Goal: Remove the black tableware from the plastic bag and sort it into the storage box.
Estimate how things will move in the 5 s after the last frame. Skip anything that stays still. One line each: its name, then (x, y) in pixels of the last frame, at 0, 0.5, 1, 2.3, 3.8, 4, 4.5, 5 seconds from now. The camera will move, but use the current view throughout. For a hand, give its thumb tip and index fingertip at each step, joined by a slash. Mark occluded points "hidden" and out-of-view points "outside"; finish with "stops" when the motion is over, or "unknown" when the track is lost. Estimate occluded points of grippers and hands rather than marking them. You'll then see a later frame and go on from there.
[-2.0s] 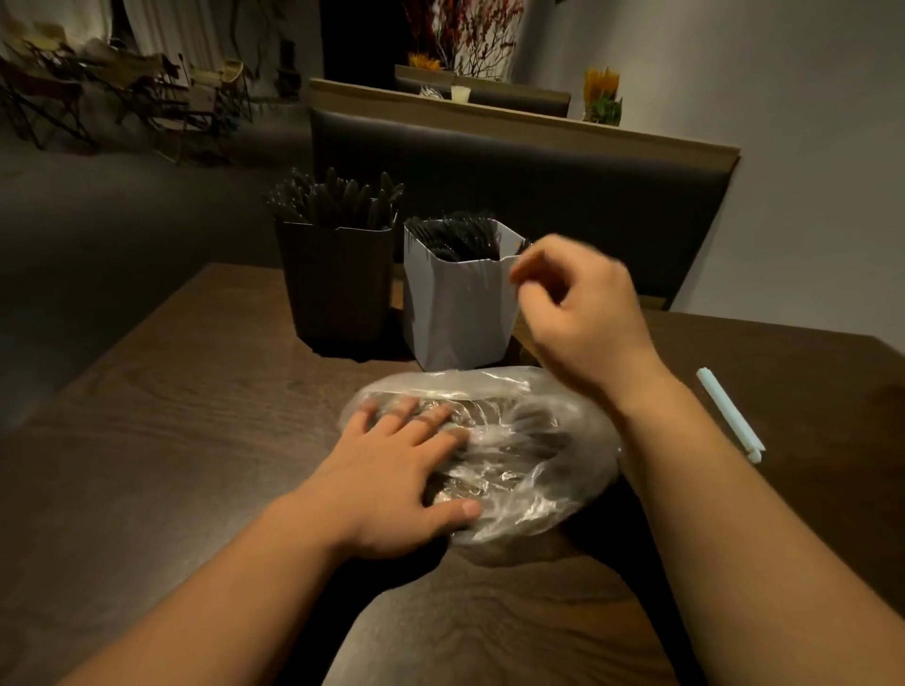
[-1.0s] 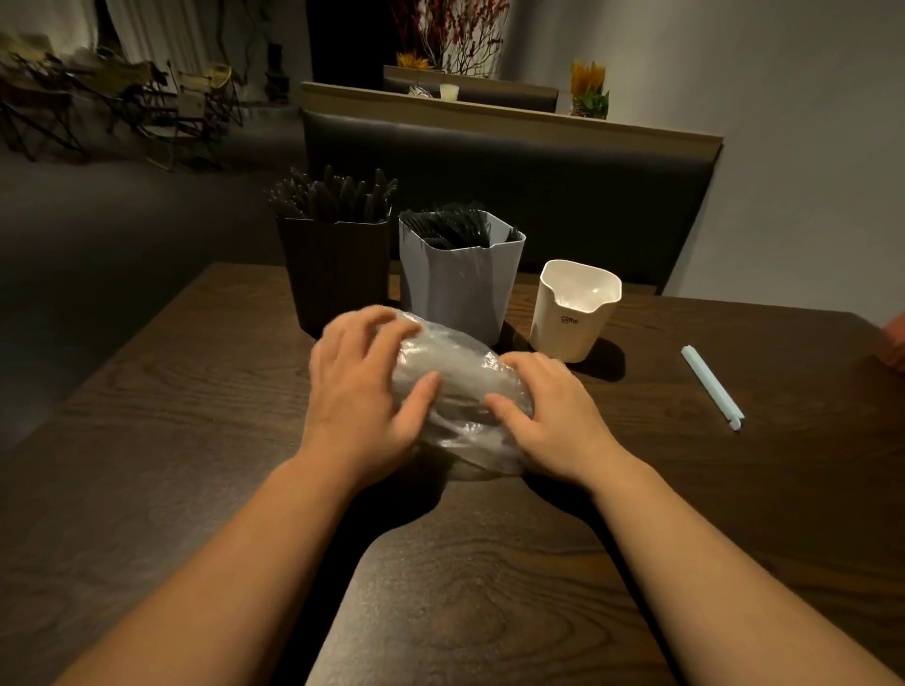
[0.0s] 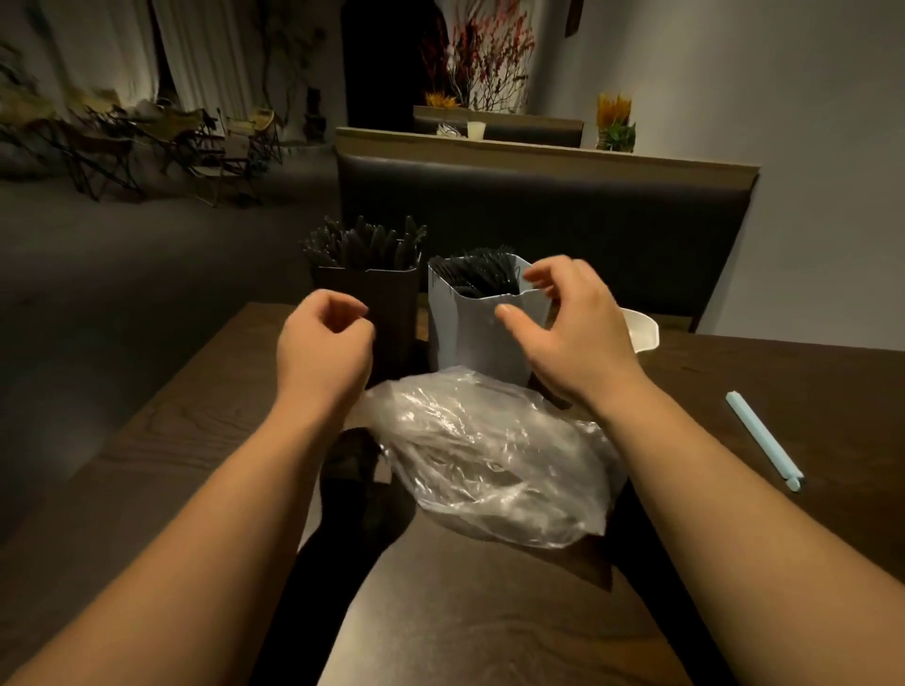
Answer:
light grey storage box: (478, 328) (466, 330) (501, 349) (512, 352) (523, 316) stops
dark brown storage box: (373, 304) (373, 304) (373, 304) (373, 304) (315, 293) (309, 311) (317, 324) (297, 310)
bunch of black plastic forks: (475, 273) (465, 273) (478, 288) (486, 290) (518, 278) stops
bunch of black plastic knives: (365, 246) (365, 246) (365, 246) (365, 246) (354, 226) (347, 246) (358, 262) (379, 266)
left hand: (364, 328)/(370, 308) (453, 336)/(396, 285) (515, 347)/(445, 275) (524, 350)/(494, 278) (362, 283)/(323, 200) (366, 309)/(322, 222) (380, 274)/(361, 257) (358, 154)/(390, 210)
right hand: (500, 310)/(524, 280) (469, 300)/(529, 258) (493, 252)/(488, 230) (482, 216)/(476, 248) (406, 190)/(432, 202) (396, 214)/(415, 209) (390, 217)/(390, 243) (392, 167)/(355, 204)

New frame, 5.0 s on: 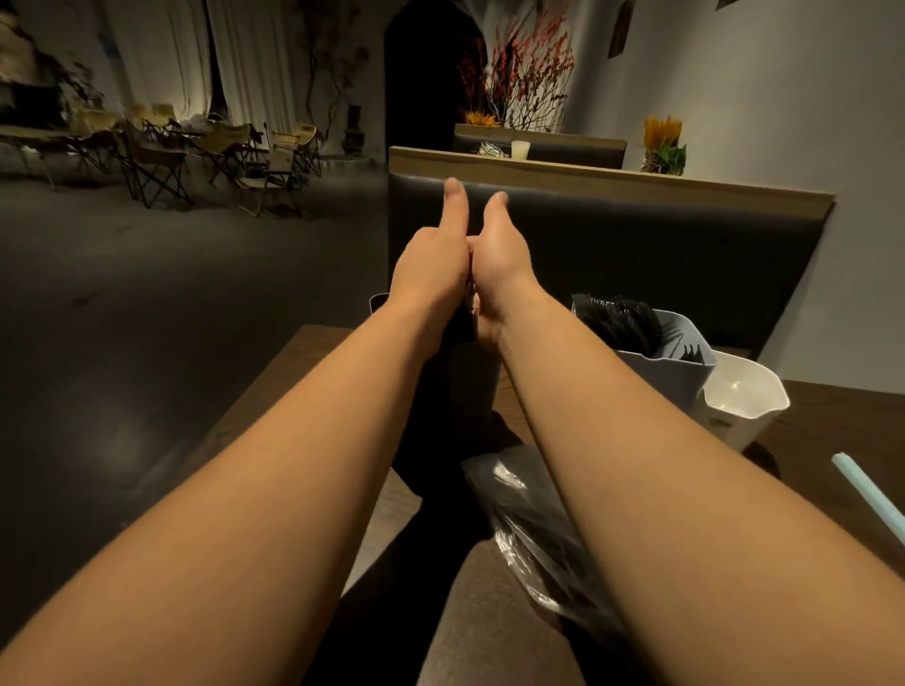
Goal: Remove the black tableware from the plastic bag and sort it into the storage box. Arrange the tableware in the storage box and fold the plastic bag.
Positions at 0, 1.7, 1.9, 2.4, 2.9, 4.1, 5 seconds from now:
clear plastic bag: (540, 537) (540, 537) (540, 537) (540, 537) (540, 537) (648, 603) (665, 560)
bunch of black plastic knives: (464, 304) (416, 321) (410, 316) (421, 292) (432, 302) (435, 314) (435, 314)
left hand: (456, 186)/(483, 246) (364, 247)/(400, 266) (379, 222)/(407, 259) (411, 257)/(424, 252) (402, 216)/(426, 224) (639, 560)/(647, 585) (464, 522)/(446, 427)
right hand: (488, 201)/(439, 236) (447, 291)/(438, 325) (420, 252)/(416, 292) (450, 198)/(431, 242) (495, 207)/(464, 224) (653, 565)/(660, 529) (785, 524)/(775, 490)

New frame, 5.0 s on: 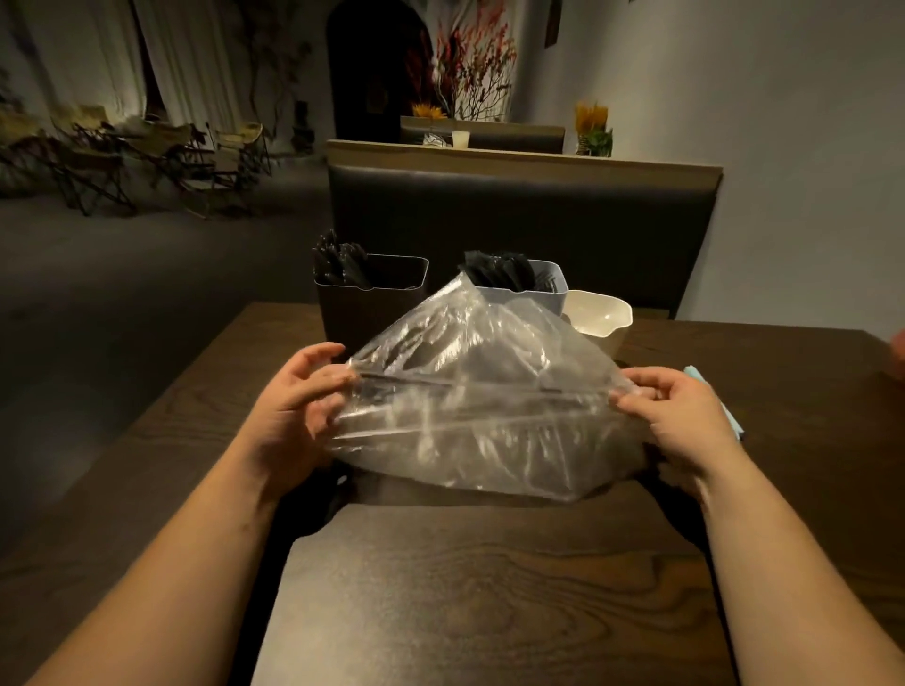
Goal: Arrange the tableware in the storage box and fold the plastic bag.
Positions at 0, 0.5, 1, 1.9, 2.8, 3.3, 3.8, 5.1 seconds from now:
clear plastic bag: (484, 399) (451, 482) (488, 442) (498, 448) (475, 456) (477, 448) (505, 453) (405, 528)
left hand: (350, 390)/(354, 348) (356, 341)/(401, 378) (399, 385)/(413, 354) (362, 352)/(399, 380) (353, 352)/(374, 346) (344, 377)/(351, 354) (339, 372)/(349, 333) (161, 463)/(199, 446)
right hand: (606, 398)/(602, 376) (586, 391)/(587, 422) (602, 435)/(596, 405) (619, 364)/(615, 381) (669, 336)/(626, 351) (627, 381)/(618, 353) (646, 356)/(633, 367) (523, 588)/(543, 542)

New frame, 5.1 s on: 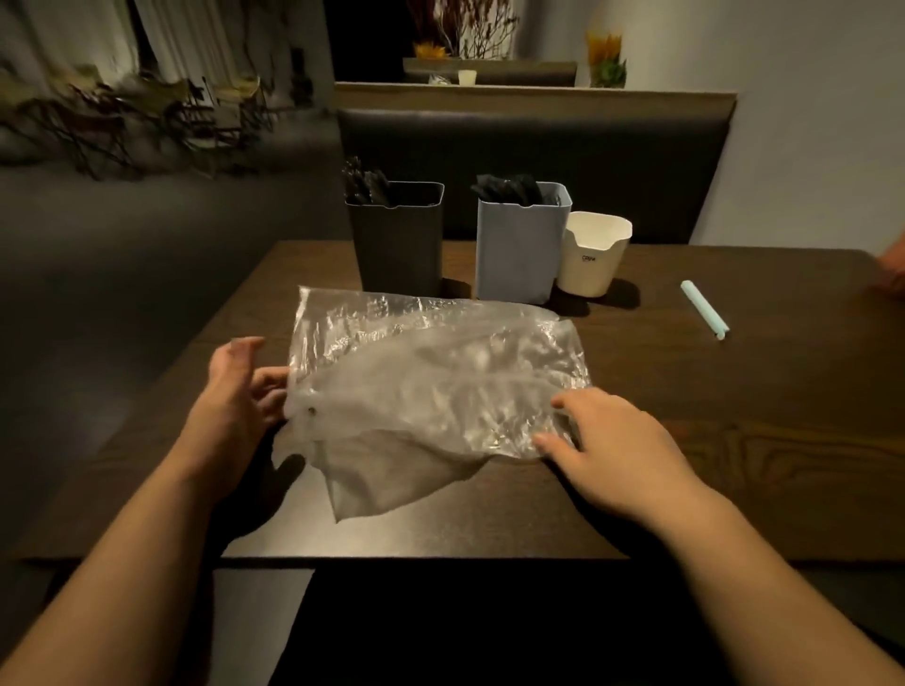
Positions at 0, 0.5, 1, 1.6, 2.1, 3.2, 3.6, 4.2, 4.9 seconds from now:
clear plastic bag: (438, 375) (471, 367) (486, 356) (496, 362) (488, 398) (489, 392) (493, 398) (480, 408) (483, 383)
left hand: (248, 331)/(270, 328) (362, 396)/(345, 339) (382, 376)/(368, 348) (384, 374)/(370, 337) (329, 331)/(335, 268) (484, 341)/(481, 327) (420, 364)/(400, 330) (460, 356)/(440, 336) (367, 337)/(355, 342)
right hand: (530, 430)/(547, 404) (530, 399)/(537, 357) (523, 411)/(530, 354) (540, 429)/(553, 359) (588, 316)/(581, 318) (514, 360)/(531, 316) (544, 379)/(566, 341) (541, 307)/(558, 290) (589, 339)/(597, 347)

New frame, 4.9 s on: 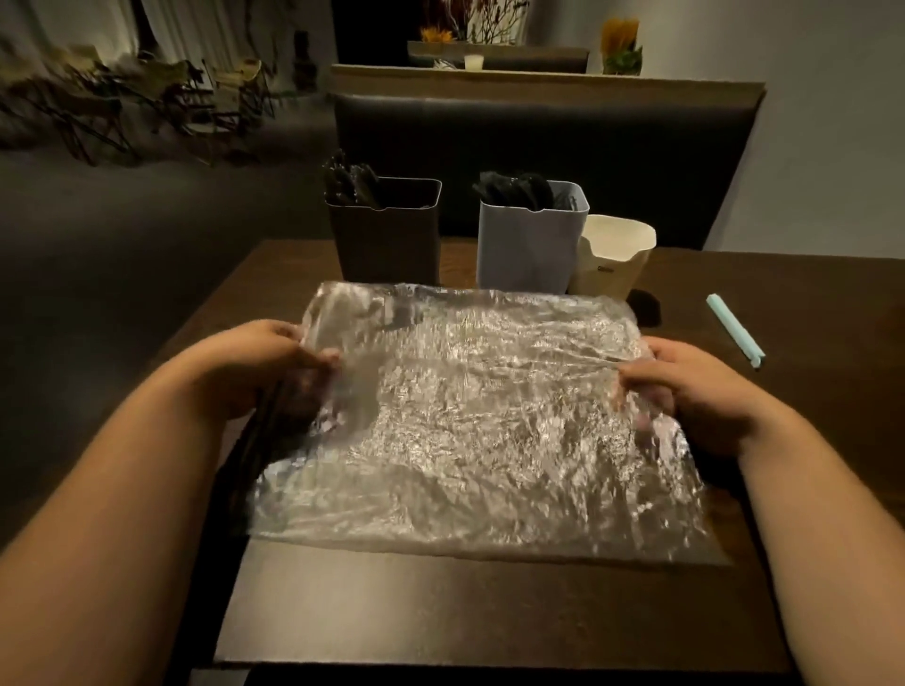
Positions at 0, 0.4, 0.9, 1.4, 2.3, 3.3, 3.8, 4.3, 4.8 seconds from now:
clear plastic bag: (481, 421) (500, 407) (470, 351) (478, 392) (491, 363) (496, 332) (499, 318) (485, 368) (496, 334)
left hand: (345, 365)/(332, 369) (344, 396)/(369, 370) (298, 346)/(309, 323) (299, 335)/(312, 339) (359, 275)/(377, 204) (453, 316)/(451, 346) (438, 335)/(460, 308) (448, 300)/(443, 304) (477, 336)/(464, 321)
right hand: (607, 372)/(616, 381) (646, 335)/(625, 333) (674, 357)/(657, 332) (681, 324)/(641, 338) (496, 340)/(488, 309) (540, 327)/(535, 351) (548, 332)/(538, 322) (522, 334)/(549, 282) (543, 324)/(553, 291)

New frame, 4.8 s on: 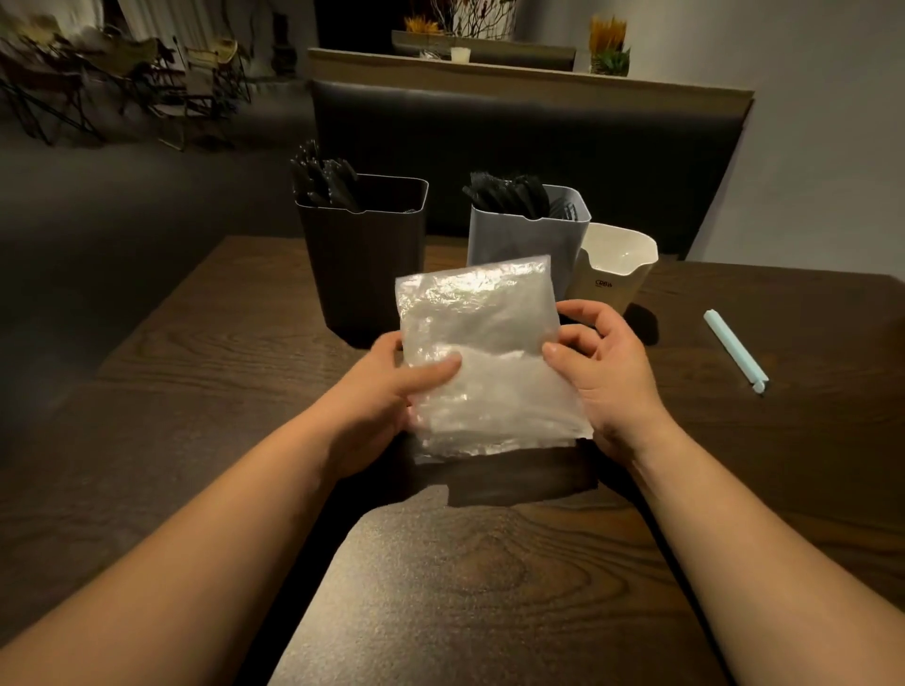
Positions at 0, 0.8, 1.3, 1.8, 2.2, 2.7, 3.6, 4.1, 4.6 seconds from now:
clear plastic bag: (488, 356) (481, 354) (496, 376) (482, 370) (509, 368) (576, 397) (498, 330) (389, 297) outside
light blue sealing clip: (737, 351) (737, 351) (737, 351) (737, 351) (737, 351) (737, 351) (634, 241) (364, 279) hidden
left hand: (468, 362)/(451, 340) (430, 335)/(448, 331) (446, 359)/(465, 338) (450, 373)/(460, 358) (453, 385)/(487, 354) (557, 440)/(615, 367) (510, 366)/(510, 321) (391, 334)/(367, 285) outside
right hand: (540, 346)/(551, 309) (538, 345)/(517, 333) (551, 342)/(526, 325) (520, 356)/(518, 326) (546, 348)/(554, 312) (586, 349)/(591, 304) (630, 318)/(632, 301) (389, 365)/(389, 363) outside

